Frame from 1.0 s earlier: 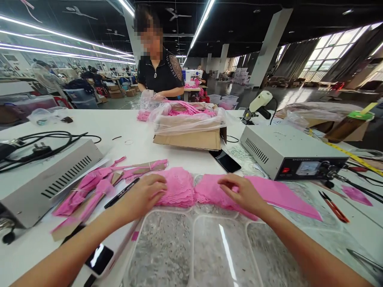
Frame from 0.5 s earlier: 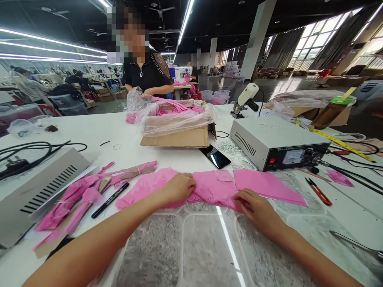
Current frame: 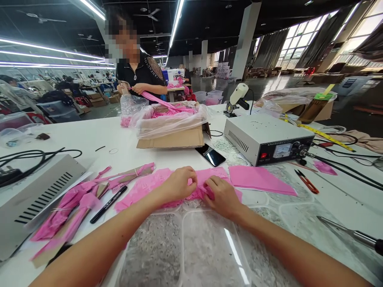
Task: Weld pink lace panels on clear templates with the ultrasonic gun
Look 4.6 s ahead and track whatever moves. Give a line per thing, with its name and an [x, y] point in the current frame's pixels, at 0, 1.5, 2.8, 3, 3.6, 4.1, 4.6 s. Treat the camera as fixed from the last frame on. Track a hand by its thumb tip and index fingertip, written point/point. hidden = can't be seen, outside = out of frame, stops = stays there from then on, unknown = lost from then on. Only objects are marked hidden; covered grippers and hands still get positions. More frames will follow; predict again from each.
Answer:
pink lace panel: [212, 183] [197, 261] [230, 244] [230, 239] [237, 237] stops
pink lace panel: hidden [187, 240] [246, 222] [253, 220] [290, 234] [278, 231] [277, 224]
left hand: [192, 183]/[195, 188] outside/[193, 281] [228, 232]/[231, 230] [223, 229]/[226, 224] [291, 242]/[277, 233] [244, 219]/[249, 209] [266, 250]/[278, 253]
right hand: [208, 191]/[206, 189] [185, 230]/[180, 232] [261, 211]/[256, 211] [272, 211]/[269, 216] [305, 217]/[304, 225] [297, 217]/[287, 208] [280, 246]/[278, 253]

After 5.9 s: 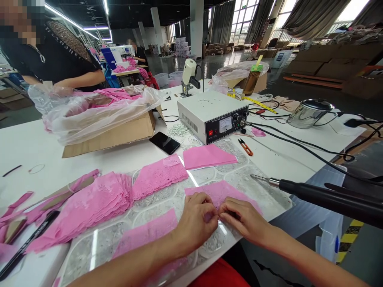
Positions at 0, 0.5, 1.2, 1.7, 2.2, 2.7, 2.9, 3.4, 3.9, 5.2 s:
pink lace panel: [148, 242] [148, 242] [140, 264] [148, 250] [153, 229] stops
pink lace panel: [218, 196] [217, 200] [219, 207] [222, 206] [220, 207] [220, 207] [220, 207] [220, 207] [220, 207] hidden
plain pink mesh panel: hidden hidden hidden hidden [201, 157] [204, 157] [204, 156] [204, 157] [206, 156] [224, 205]
left hand: [214, 216]/[218, 219] [227, 246]/[234, 244] [166, 248]/[177, 230] [156, 251]/[168, 230] [191, 169]/[190, 164] [194, 166]/[194, 160] [194, 167]/[194, 161] [194, 168]/[194, 162] [196, 164]/[197, 160] [207, 219]/[208, 229]
right hand: [220, 212]/[222, 220] [245, 197]/[241, 201] [229, 230]/[216, 228] [202, 216]/[191, 220] [206, 163]/[206, 166] [207, 162]/[207, 165] [207, 162]/[207, 165] [207, 161]/[207, 165] [203, 161]/[203, 162] [261, 201]/[254, 199]

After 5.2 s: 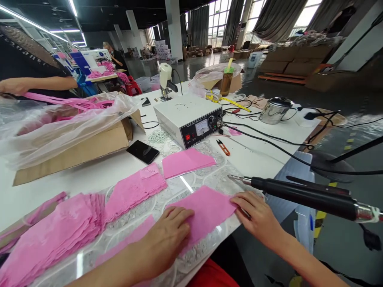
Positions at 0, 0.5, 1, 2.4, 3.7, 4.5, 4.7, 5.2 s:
plain pink mesh panel: [202, 214] [200, 221] [198, 223] [197, 222] [199, 221] [206, 215] stops
plain pink mesh panel: hidden hidden hidden hidden [204, 213] outside outside outside
left hand: [185, 232]/[187, 242] [228, 201]/[237, 200] [232, 201]/[235, 203] [230, 197]/[232, 203] [206, 201]/[205, 201] outside outside outside
right hand: [237, 204]/[230, 202] [242, 203]/[239, 201] [241, 200]/[240, 202] [241, 201]/[237, 203] [216, 220]/[215, 212] [143, 278]/outside [143, 281]/outside [153, 281]/outside

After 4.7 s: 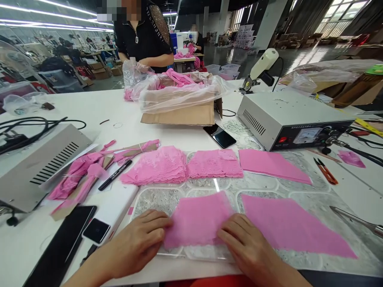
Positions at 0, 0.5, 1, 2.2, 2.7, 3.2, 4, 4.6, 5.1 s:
plain pink mesh panel: [199, 220] [195, 219] [198, 228] stops
left hand: [160, 236]/[165, 246] [162, 232]/[173, 232] [271, 218]/[295, 224] [302, 233]/[325, 227] [303, 235]/[319, 225] [305, 235]/[320, 225] [290, 229]/[295, 214] [272, 230]/[279, 214] [271, 230]/[279, 214]
right hand: [228, 233]/[217, 237] [236, 240]/[224, 243] outside outside outside outside unknown

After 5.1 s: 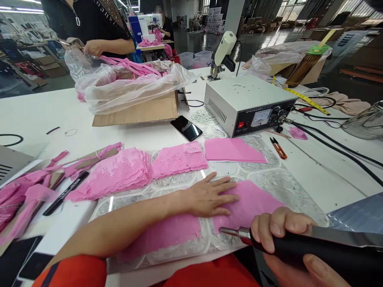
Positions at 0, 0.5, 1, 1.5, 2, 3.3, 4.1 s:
ultrasonic welding gun: [320, 251] [319, 254] [290, 256] [270, 251] [275, 259] [297, 263] [303, 272]
plain pink mesh panel: [165, 234] [165, 234] [165, 234] [169, 223] [164, 229] stops
left hand: [231, 216]/[238, 199] [231, 217]/[237, 199] [208, 208]/[205, 206] [176, 236]/[185, 226] [196, 215]/[200, 210] [196, 218]/[195, 219] [188, 238]/[198, 234]
right hand: [313, 253]/[291, 235] [298, 250]/[285, 244] [304, 268]/[284, 252] [264, 253]/[256, 243] [267, 261]/[256, 248] [285, 257]/[272, 237] [284, 266]/[269, 244]

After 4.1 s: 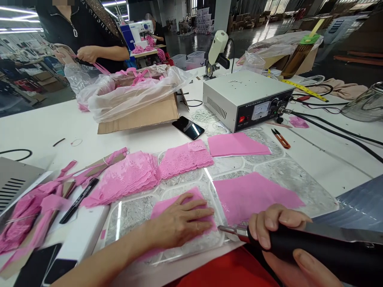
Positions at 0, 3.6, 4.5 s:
ultrasonic welding gun: [320, 247] hidden [120, 284]
left hand: [203, 233]/[212, 228] [148, 239]/[158, 229] [155, 237]/[162, 225]

